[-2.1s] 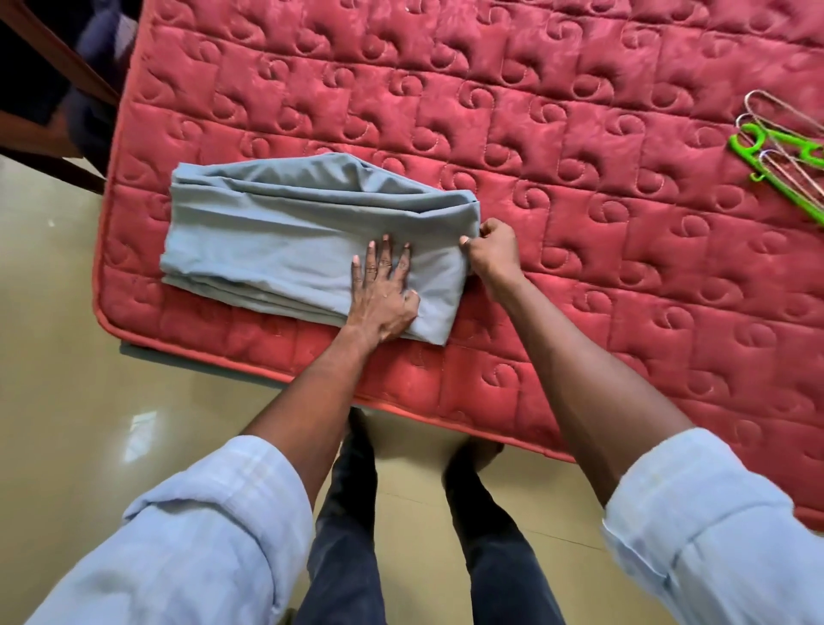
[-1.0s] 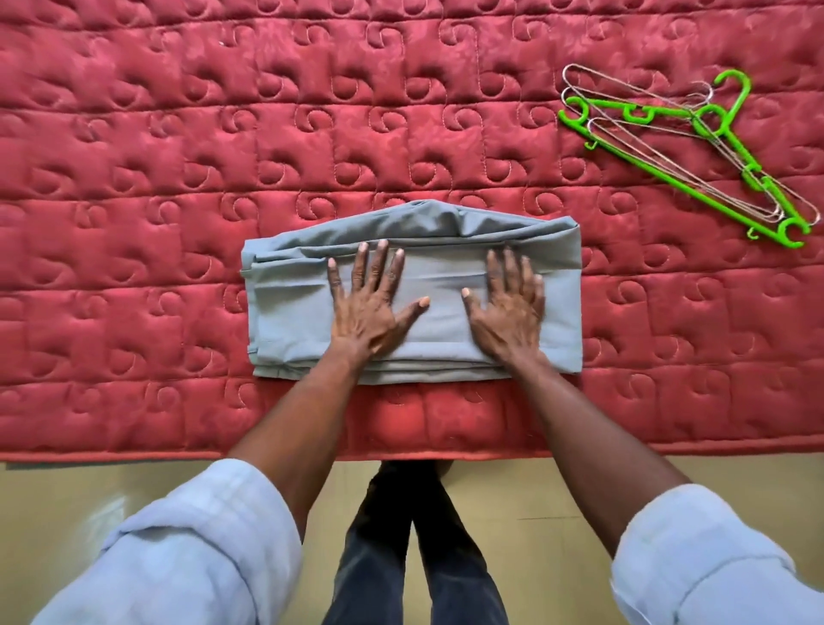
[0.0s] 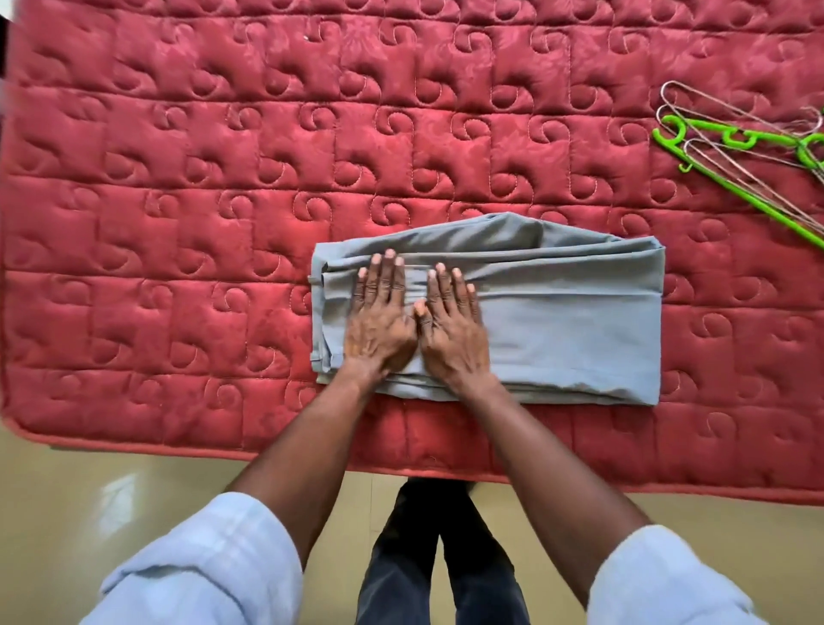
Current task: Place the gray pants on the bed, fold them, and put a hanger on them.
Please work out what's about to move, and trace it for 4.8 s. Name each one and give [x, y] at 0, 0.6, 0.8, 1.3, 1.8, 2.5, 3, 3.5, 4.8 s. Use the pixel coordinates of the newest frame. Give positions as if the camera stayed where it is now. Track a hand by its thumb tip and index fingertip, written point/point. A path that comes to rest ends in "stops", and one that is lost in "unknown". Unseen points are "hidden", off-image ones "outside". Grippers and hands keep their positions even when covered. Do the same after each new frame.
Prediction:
thin wire hanger: [772, 152] [772, 152] [772, 152] [772, 152] [779, 169] [776, 188] [671, 275] [650, 320] [631, 322]
left hand: [415, 303]/[400, 261] [431, 314]/[415, 259] [534, 333]/[540, 275] [755, 296]/[739, 237] [741, 296]/[717, 241] [754, 274]/[728, 237] [669, 291]/[681, 283] [638, 331]/[642, 346] [667, 329]/[642, 313]
right hand: [421, 311]/[431, 278] [611, 331]/[644, 303] [611, 334]/[640, 302] [801, 335]/[800, 304] outside outside [739, 340]/[740, 337] [698, 309]/[703, 306] [667, 314]/[666, 308]

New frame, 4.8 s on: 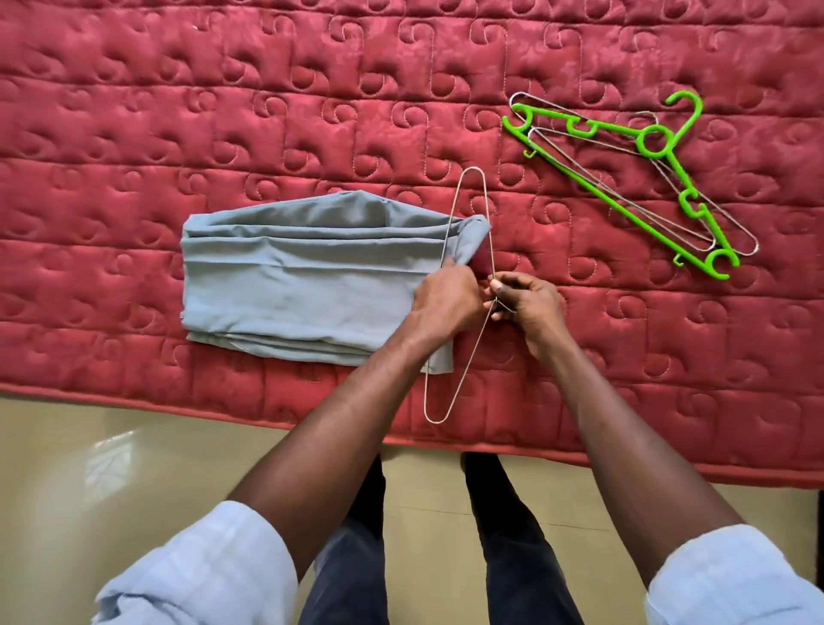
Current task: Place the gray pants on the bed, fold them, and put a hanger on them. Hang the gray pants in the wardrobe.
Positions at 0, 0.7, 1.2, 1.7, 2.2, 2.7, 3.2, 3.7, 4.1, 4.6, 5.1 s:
gray pants: [328, 277] [280, 275] [275, 274] [266, 276] [264, 273] [264, 271] [261, 272] [240, 266] [53, 353] outside outside
thin wire hanger: [466, 294] [349, 283] [343, 291] [342, 290] [342, 290] [338, 288] [342, 286] [282, 263] outside hidden hidden
left hand: [471, 297]/[462, 283] [189, 287]/[222, 246] [175, 280]/[174, 239] [307, 239]/[327, 214] [297, 231]/[300, 203] [291, 272]/[293, 240] [292, 274]/[293, 242] [259, 270]/[253, 238] outside unknown
right hand: [491, 286]/[490, 281] [361, 267]/[358, 263] [354, 275]/[358, 271] [295, 322]/[317, 293] [350, 316]/[368, 319] [350, 285]/[354, 303] [364, 286]/[354, 285] [307, 241]/[285, 260] outside unknown

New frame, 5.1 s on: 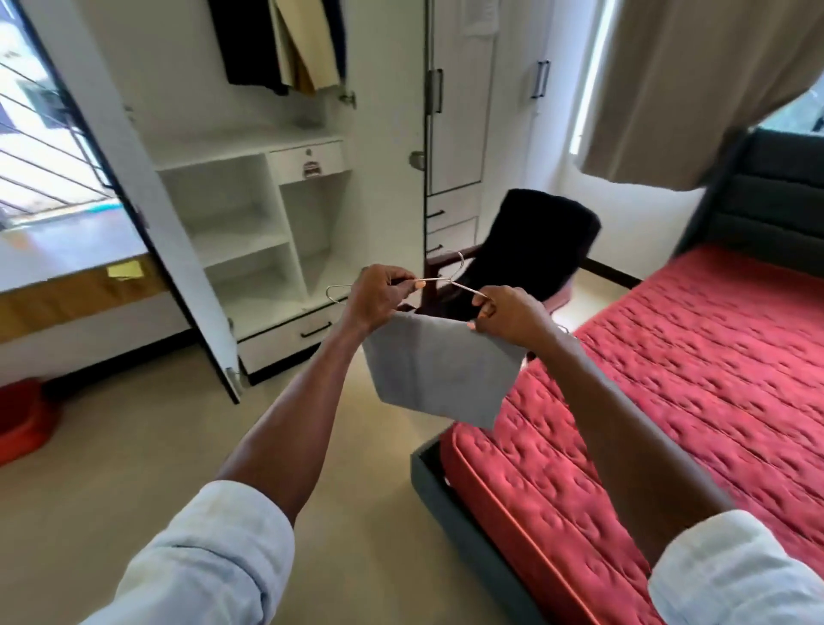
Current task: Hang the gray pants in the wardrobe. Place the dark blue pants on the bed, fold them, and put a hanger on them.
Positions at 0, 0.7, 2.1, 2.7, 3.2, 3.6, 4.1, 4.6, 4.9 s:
gray pants: [442, 366] [293, 170] outside outside outside outside outside hidden hidden
thin wire hanger: [444, 296] [276, 113] outside outside outside outside outside hidden hidden
left hand: [419, 284]/[417, 293] [258, 103]/[256, 116] outside outside outside outside outside [297, 164]/[301, 160] [359, 234]/[363, 236]
right hand: [471, 327]/[473, 311] [352, 123]/[348, 118] outside outside outside outside outside [318, 159]/[315, 159] [380, 236]/[378, 237]

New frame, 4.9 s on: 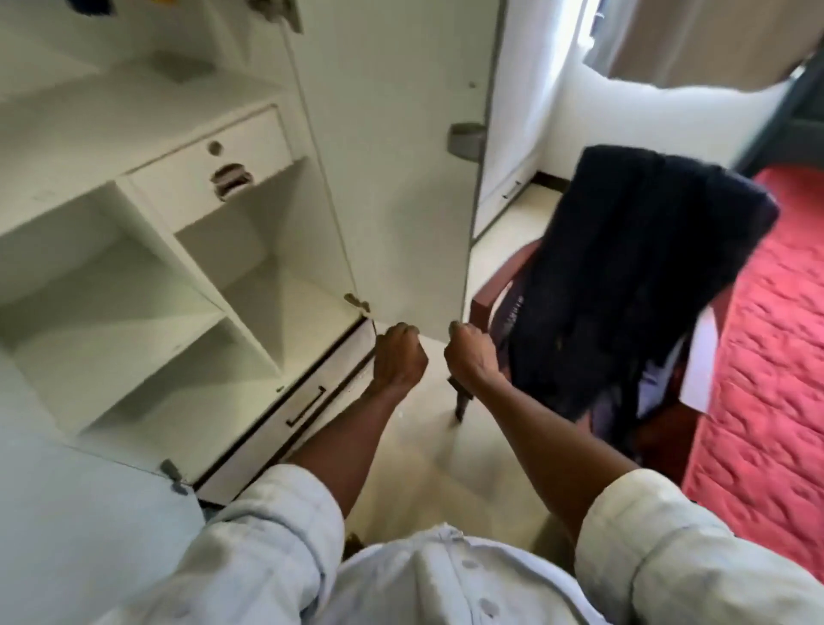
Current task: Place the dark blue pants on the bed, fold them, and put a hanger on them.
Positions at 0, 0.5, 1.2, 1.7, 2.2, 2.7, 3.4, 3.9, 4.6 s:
dark blue pants: [631, 271] [631, 271] [631, 271] [631, 271] [617, 271] [626, 250] [637, 248] [644, 237] [608, 249]
left hand: [410, 345]/[414, 340] [541, 430]/[540, 424] [563, 303]/[563, 296] [623, 192]/[624, 185] [624, 147]/[594, 151] [652, 121]/[631, 125] [663, 123]/[669, 118] [655, 119]/[664, 112] [621, 100]/[635, 93]
right hand: [461, 347]/[453, 345] [586, 456]/[579, 446] [616, 331]/[613, 328] [695, 200]/[698, 196] [715, 171]/[719, 170] [713, 175]/[718, 172] [710, 180]/[718, 166] [724, 146]/[738, 115] [685, 195]/[692, 182]

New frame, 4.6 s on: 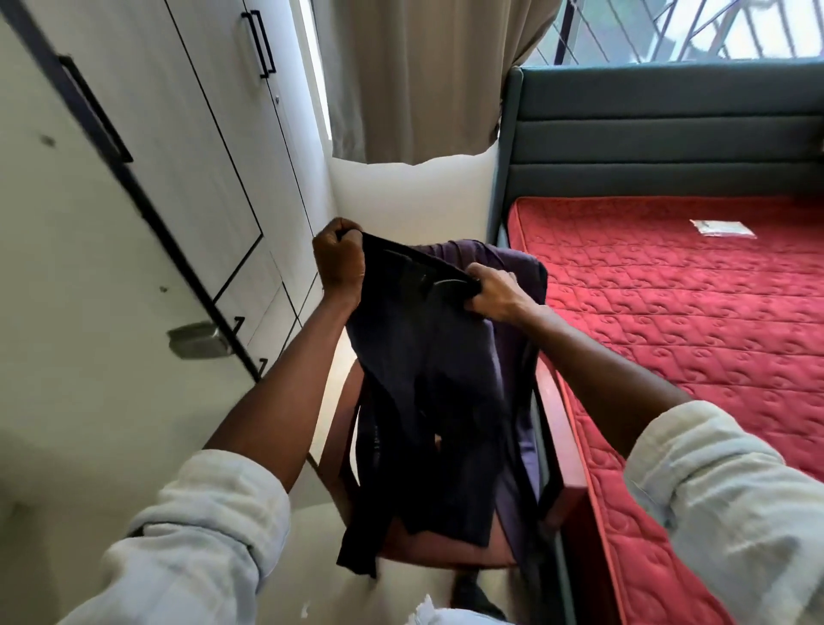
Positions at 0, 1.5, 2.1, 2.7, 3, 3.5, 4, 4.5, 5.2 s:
dark blue pants: [425, 380] outside hidden hidden outside outside outside outside outside

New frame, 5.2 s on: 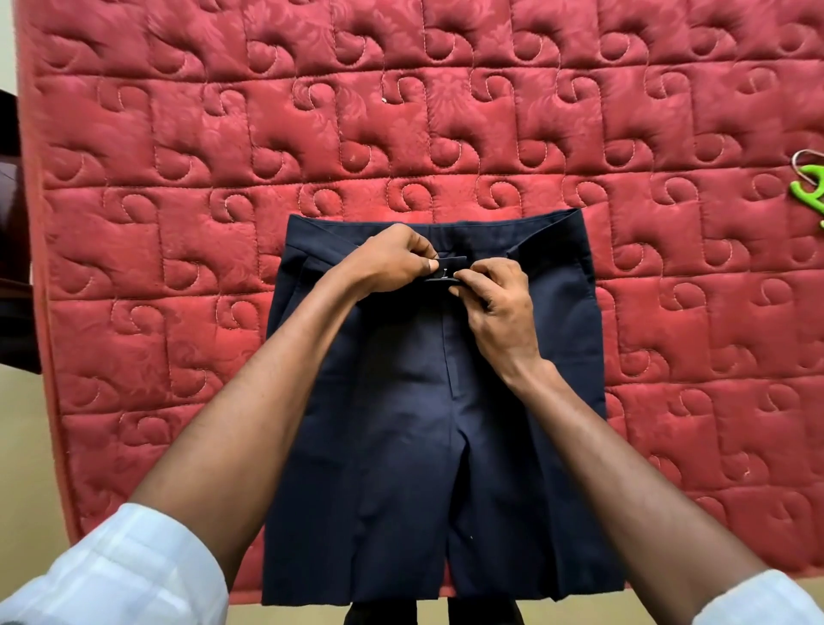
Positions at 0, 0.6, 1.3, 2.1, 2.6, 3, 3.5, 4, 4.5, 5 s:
left hand: [436, 264]/[434, 275] [428, 265]/[435, 271] [431, 269]/[435, 272] [427, 262]/[433, 270] [376, 233]/[369, 254] [372, 258]/[376, 238] [385, 269]/[388, 273] [382, 279]/[390, 279] [381, 283]/[387, 284] [389, 290]/[389, 303]
right hand: [458, 285]/[462, 273] [442, 283]/[450, 273] [443, 288]/[448, 277] [452, 276]/[460, 268] [455, 268]/[451, 248] [403, 284]/[404, 259] [413, 285]/[418, 276] [409, 284]/[420, 280] [421, 296]/[427, 288] [416, 302]/[418, 302]

